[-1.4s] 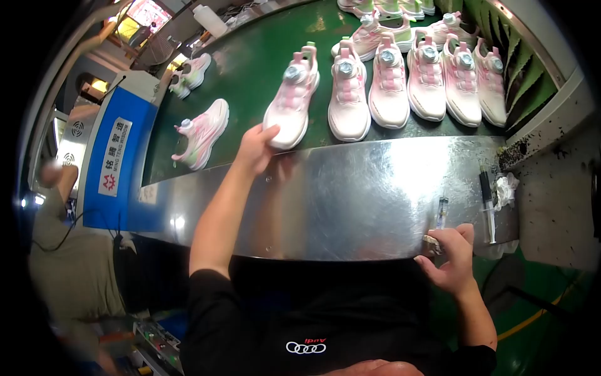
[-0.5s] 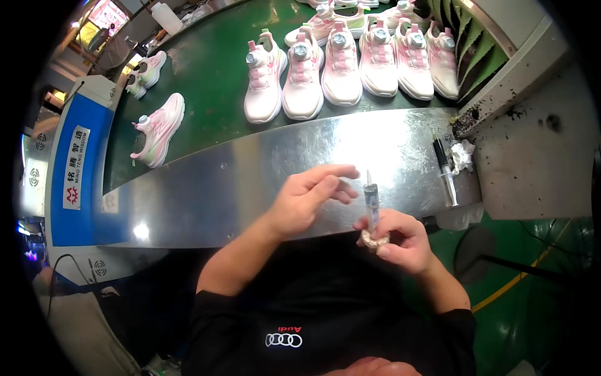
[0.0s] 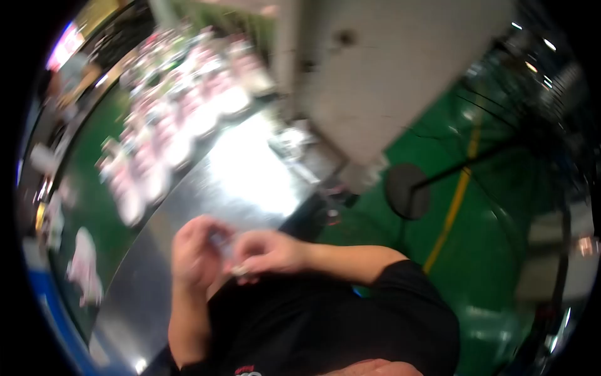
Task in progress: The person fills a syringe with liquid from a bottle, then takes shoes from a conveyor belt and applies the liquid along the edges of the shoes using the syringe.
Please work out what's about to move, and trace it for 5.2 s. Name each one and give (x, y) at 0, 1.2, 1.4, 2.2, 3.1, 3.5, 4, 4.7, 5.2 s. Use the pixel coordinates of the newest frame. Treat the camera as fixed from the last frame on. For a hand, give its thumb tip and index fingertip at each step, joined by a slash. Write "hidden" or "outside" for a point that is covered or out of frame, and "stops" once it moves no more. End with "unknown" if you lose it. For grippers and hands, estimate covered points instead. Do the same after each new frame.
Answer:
clear syringe with taped grip: (227, 254) (258, 182) (256, 187) (253, 195) (263, 193) (303, 218) (209, 251) (227, 254) (236, 253)
white plastic bottle: hidden hidden hidden hidden hidden (177, 265) (179, 284) (171, 280) (165, 278)
left hand: (199, 223)/(216, 226) (129, 185)/(117, 160) (134, 31)/outside unknown
right hand: (246, 265)/(241, 264) (258, 192)/(248, 175) (257, 195)/(250, 182) (261, 202)/(252, 190) (267, 202)/(262, 193) (303, 225)/(300, 202) (219, 260)/(219, 238) (248, 259)/(225, 239) (256, 255)/(254, 246)

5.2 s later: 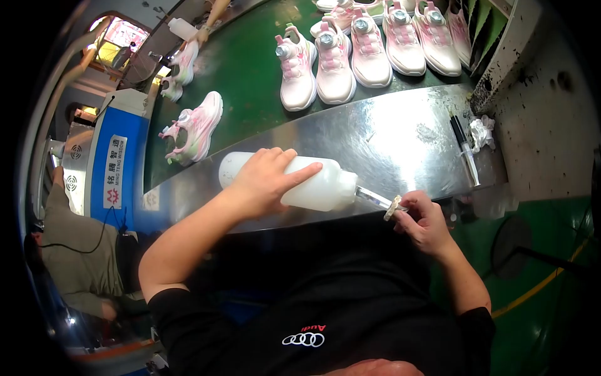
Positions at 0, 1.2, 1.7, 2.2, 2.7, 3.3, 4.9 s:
clear syringe with taped grip: (379, 200) (379, 221) (379, 221) (377, 223) (379, 226) (391, 224) hidden
white plastic bottle: (289, 180) (296, 172) (296, 164) (293, 159) (291, 159) (297, 170) hidden
left hand: (283, 201)/(316, 167) (297, 180)/(348, 180) (302, 176)/(355, 181) (308, 177)/(361, 182) (313, 183)/(364, 186) (289, 187)/(352, 176) unknown
right hand: (396, 214)/(400, 205) (388, 230)/(400, 229) (388, 231)/(391, 220) (384, 233)/(381, 220) (384, 234)/(388, 247) (401, 232)/(410, 238) unknown

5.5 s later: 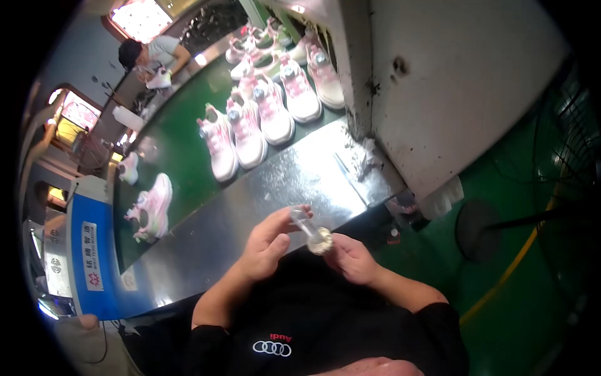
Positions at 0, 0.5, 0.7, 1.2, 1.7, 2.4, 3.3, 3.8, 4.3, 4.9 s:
clear syringe with taped grip: (313, 234) (234, 247) (231, 251) (264, 236) (277, 239) (263, 247) (227, 214) (211, 240) (219, 247) (225, 252)
crumpled white tissue: (360, 158) (359, 157) (367, 152) (353, 163) (306, 249) (274, 244) (363, 166) stops
left hand: (287, 236)/(300, 208) (226, 243)/(241, 239) (224, 250)/(238, 245) (256, 239)/(270, 240) (275, 243)/(280, 245) (268, 246)/(274, 241) (234, 212)/(233, 205) (214, 240)/(213, 235) (223, 249)/(220, 239) (238, 251)/(233, 241)
right hand: (331, 246)/(319, 252) (351, 163)/(356, 159) (355, 157)/(362, 154) (335, 164)/(337, 163) (283, 235)/(278, 228) (281, 248)/(270, 238) (353, 151)/(349, 137) (263, 201)/(260, 198) (237, 231)/(232, 226) (252, 239)/(246, 233)

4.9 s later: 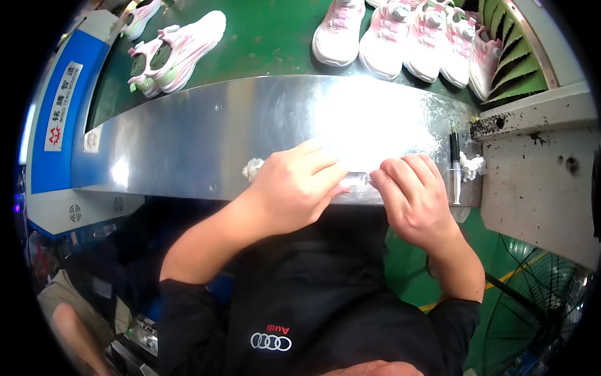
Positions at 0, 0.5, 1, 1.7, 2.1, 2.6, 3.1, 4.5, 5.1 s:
clear syringe with taped grip: (315, 177) (337, 185) (301, 138) (332, 133) (368, 153) (392, 154) (489, 115) (504, 151) (438, 189)
pink and white sneaker: (190, 51) (190, 51) (190, 51) (190, 51) (190, 51) (190, 51) (190, 51) (206, 49) (254, 114)
left hand: (340, 186)/(346, 170) (358, 196)/(359, 182) (309, 146)/(304, 132) (329, 107)/(353, 106) (354, 105)/(406, 136) (392, 80)/(452, 137) (198, 51)/(197, 42) (190, 64)/(175, 45) (194, 104)/(194, 87)
right hand: (382, 185)/(383, 174) (397, 197)/(399, 183) (477, 173)/(479, 159) (425, 182)/(439, 149) (329, 239)/(331, 169) (344, 211)/(353, 175) (440, 144)/(459, 139) (423, 213)/(519, 152) (415, 231)/(441, 167)

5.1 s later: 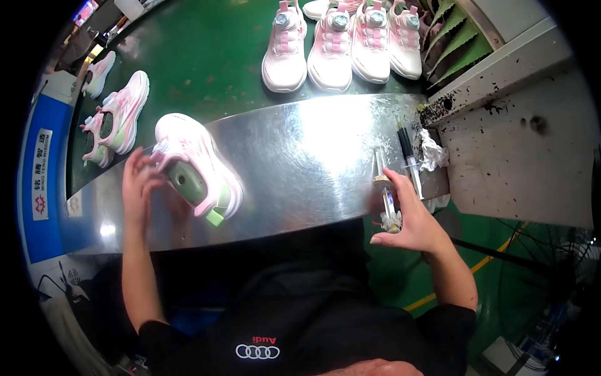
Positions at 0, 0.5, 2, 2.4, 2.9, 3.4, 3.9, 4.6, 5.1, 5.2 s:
clear syringe with taped grip: (386, 196) (381, 208) (216, 208) (219, 211) (262, 202) (284, 201) (295, 222) (330, 241) stops
pink and white sneaker: (197, 167) (197, 162) (153, 210) (148, 207) (157, 189) (177, 171) (191, 170) (225, 178) (227, 169) (227, 170)
left hand: (146, 169)/(144, 151) (162, 112)/(174, 113) (181, 213)/(176, 151) (175, 208)/(173, 143) (167, 187)/(172, 129) (158, 152)/(186, 120) (154, 143)/(184, 121) (172, 132)/(207, 115) (178, 120)/(214, 109) (177, 120)/(213, 109)
right hand: (371, 242)/(385, 172) (374, 260)/(384, 184) outside/(185, 191) outside/(195, 196) (382, 325)/(249, 184) (373, 287)/(286, 184) (366, 304)/(294, 208) (371, 304)/(306, 221) (391, 301)/(326, 224) (391, 300)/(327, 225)

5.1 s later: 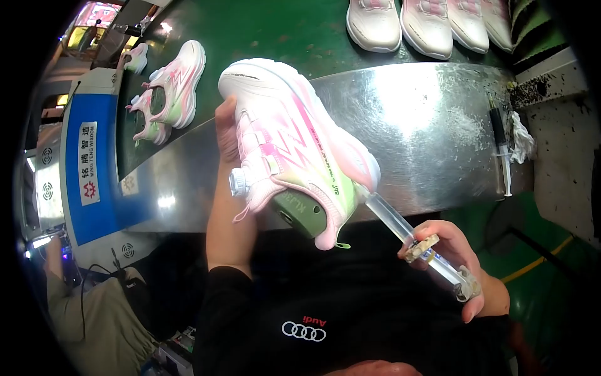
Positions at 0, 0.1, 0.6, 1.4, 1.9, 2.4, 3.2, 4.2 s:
clear syringe with taped grip: (418, 244) (419, 245) (431, 251) (405, 221) (401, 235) (406, 246) (391, 237) (429, 308)
pink and white sneaker: (296, 150) (296, 151) (285, 149) (282, 170) (279, 194) (271, 189) (302, 194) (320, 196)
left hand: (228, 93)/(273, 76) (226, 94)/(273, 76) (225, 110)/(270, 92) (218, 187)/(234, 169) (240, 246)/(251, 219) (230, 237)/(241, 215) (267, 261)/(280, 222) (345, 266)/(372, 237)
right hand: (468, 331)/(418, 229) (468, 329)/(419, 228) (455, 324)/(417, 233) (430, 295)/(401, 210) (418, 305)/(394, 216) (414, 312)/(393, 227) (413, 318)/(385, 220) outside/(428, 293)

